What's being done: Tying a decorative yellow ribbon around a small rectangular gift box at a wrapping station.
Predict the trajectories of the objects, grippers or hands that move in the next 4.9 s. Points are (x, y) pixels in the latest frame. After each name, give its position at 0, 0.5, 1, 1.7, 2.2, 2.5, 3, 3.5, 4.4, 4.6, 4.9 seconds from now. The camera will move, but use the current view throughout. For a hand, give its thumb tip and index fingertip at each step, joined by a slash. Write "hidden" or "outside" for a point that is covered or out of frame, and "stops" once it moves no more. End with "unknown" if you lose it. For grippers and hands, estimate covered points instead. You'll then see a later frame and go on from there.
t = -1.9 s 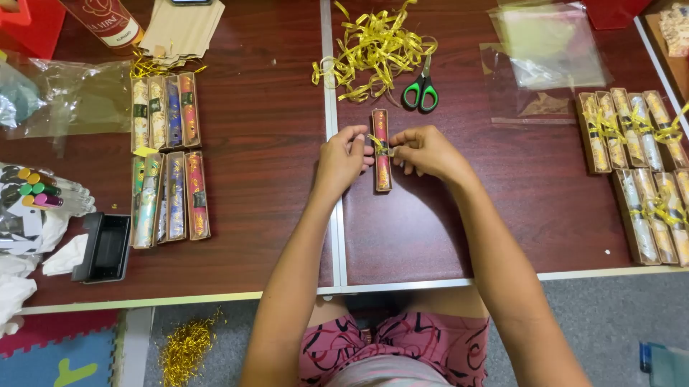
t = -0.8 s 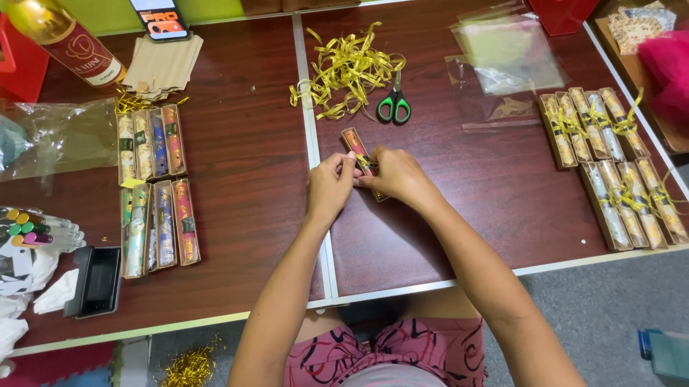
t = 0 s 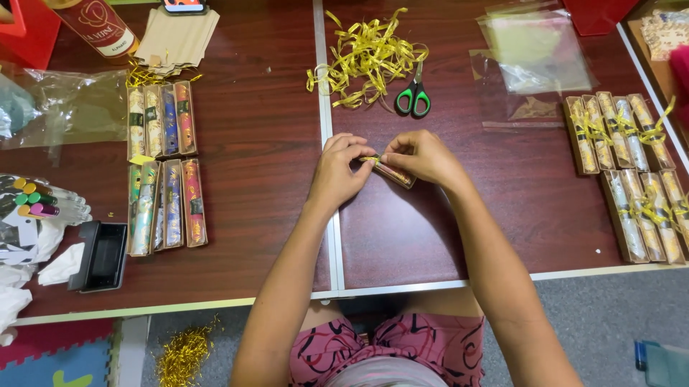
red scroll gift box with yellow ribbon: (383, 167) (379, 166) (378, 167) (381, 159) (380, 161) (383, 162) (381, 163) (378, 164) (380, 161) (385, 164) (409, 180)
left hand: (371, 164)/(374, 155) (336, 140)/(348, 125) (345, 155)/(361, 139) (367, 167)/(367, 158) (367, 169)/(369, 160) (372, 169)/(373, 161) (374, 170)/(370, 158) (370, 174)/(367, 167) (369, 172)/(371, 162) (374, 171)/(379, 156) (394, 184)/(404, 170)
right hand: (383, 162)/(386, 156) (399, 159)/(399, 162) (393, 201)/(395, 174) (395, 166)/(396, 156) (389, 171)/(389, 153) (386, 153)/(385, 150) (391, 157)/(389, 152) (378, 171)/(375, 159) (387, 176)/(385, 148) (403, 173)/(400, 160) (430, 191)/(429, 177)

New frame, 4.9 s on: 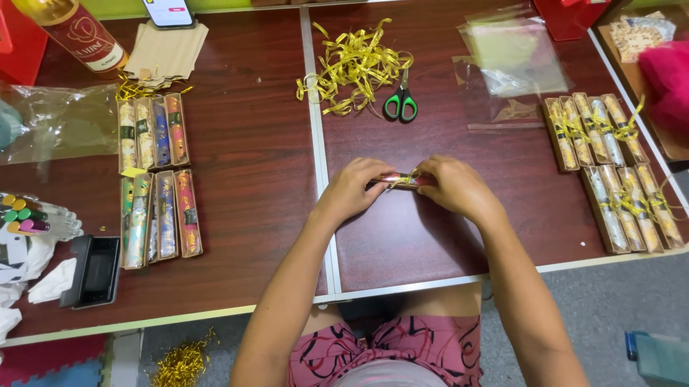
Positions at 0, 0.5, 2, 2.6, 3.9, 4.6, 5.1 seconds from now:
right hand: (421, 191)/(419, 178) (412, 186)/(412, 168) (408, 191)/(409, 173) (407, 191)/(406, 173) stops

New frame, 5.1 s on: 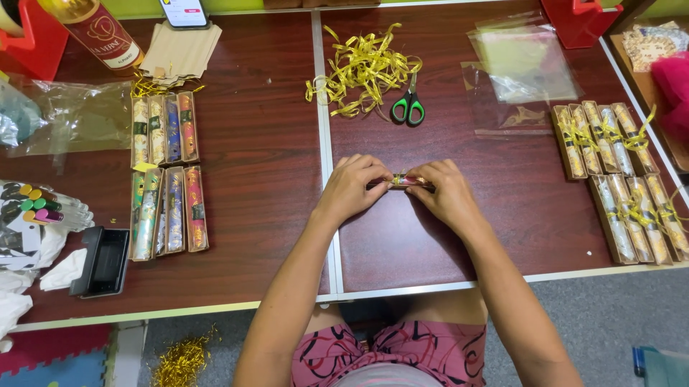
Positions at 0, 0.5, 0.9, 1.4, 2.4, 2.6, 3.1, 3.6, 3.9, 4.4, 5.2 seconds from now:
red scroll gift box with yellow ribbon: (401, 182) (397, 183) (394, 186) (396, 184) (391, 183) (390, 182) (387, 184) (412, 178) (521, 191) (587, 221) (592, 210)
left hand: (389, 186)/(389, 181) (388, 191)/(391, 178) (383, 192)/(392, 179) (221, 7)/outside (357, 146)/(352, 154) (371, 184)/(369, 175) (368, 195)/(368, 181) (378, 193)/(381, 157) (377, 202)/(381, 185) (375, 203)/(377, 189) (373, 197)/(378, 191)
right hand: (409, 192)/(409, 175) (409, 192)/(409, 178) (412, 197)/(409, 180) (414, 194)/(414, 185) (414, 194)/(411, 180) (410, 190)/(407, 178) (401, 195)/(402, 180) (432, 188)/(433, 179) (533, 213)/(539, 200) (586, 246)/(602, 239) (573, 209)/(576, 205)

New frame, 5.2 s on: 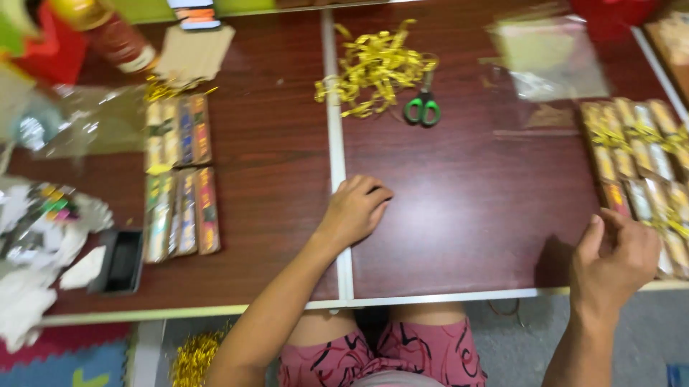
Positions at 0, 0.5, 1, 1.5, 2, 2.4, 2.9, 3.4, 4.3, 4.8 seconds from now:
red scroll gift box without ribbon: (208, 210) (208, 210) (200, 212) (215, 210) (314, 199) (369, 194) (388, 192) (388, 192) (375, 171) (379, 170)
left hand: (385, 203)/(390, 197) (302, 233)/(304, 229) (221, 253)/(204, 243) (229, 250)/(210, 242) (303, 219)/(305, 202) (361, 208)/(366, 189) (226, 15)/outside outside (358, 166)/(360, 146) (366, 180)/(370, 163)
right hand: (601, 219)/(605, 215) (343, 219)/(350, 215) (215, 209)/(193, 208) (217, 210)/(206, 209) (329, 189)/(321, 183) (389, 198)/(376, 181) (399, 202)/(376, 183) (401, 203)/(376, 184) (386, 186)/(380, 161) (390, 181)/(390, 155)

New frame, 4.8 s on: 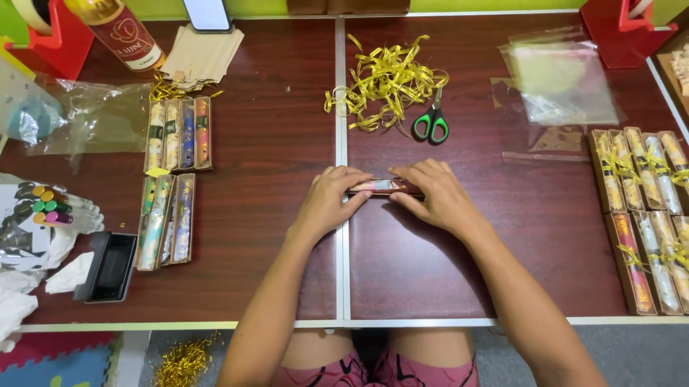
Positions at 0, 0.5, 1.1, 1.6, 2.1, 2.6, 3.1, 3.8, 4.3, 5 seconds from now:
clear plastic box lid: (382, 185) (382, 180) (389, 186) (386, 189) (394, 153) (396, 162) (424, 136) (382, 181) stops
left hand: (368, 196)/(373, 179) (366, 196)/(369, 166) (376, 201)/(383, 186) (371, 203)/(376, 191) (372, 206)/(378, 185) (378, 203)/(382, 190) (348, 177)/(353, 164) (359, 173)/(358, 154) (359, 177)/(358, 163) (352, 177)/(357, 165)
right hand: (392, 199)/(394, 172) (400, 180)/(397, 172) (421, 158)/(416, 144) (424, 161)/(414, 148) (420, 168)/(410, 153) (412, 168)/(408, 156) (444, 150)/(437, 140) (407, 174)/(402, 176) (407, 174)/(404, 178) (400, 192)/(403, 179)

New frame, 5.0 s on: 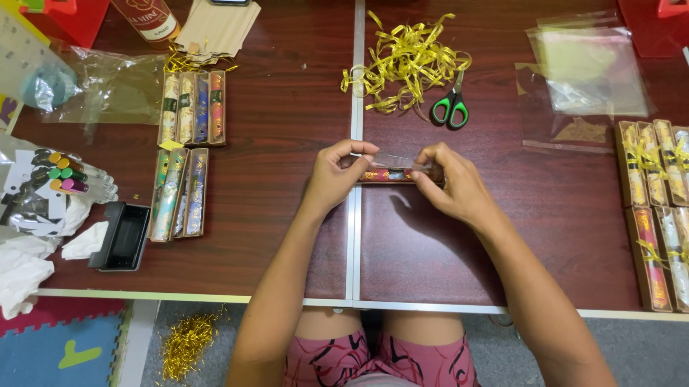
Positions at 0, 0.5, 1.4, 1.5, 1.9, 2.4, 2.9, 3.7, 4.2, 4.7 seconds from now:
left hand: (368, 159)/(374, 147) (369, 163)/(373, 153) (370, 167)/(371, 157) (368, 169)/(371, 160) (370, 173)/(374, 163) (371, 173)/(372, 165) (369, 175)/(370, 168) (370, 176)/(370, 171) (374, 175)/(369, 167) (379, 175)/(382, 170)
right hand: (416, 176)/(420, 163) (421, 166)/(417, 159) (427, 173)/(428, 153) (425, 172)/(427, 151) (423, 175)/(429, 150) (421, 176)/(429, 155) (424, 176)/(427, 163) (421, 176)/(421, 168) stops

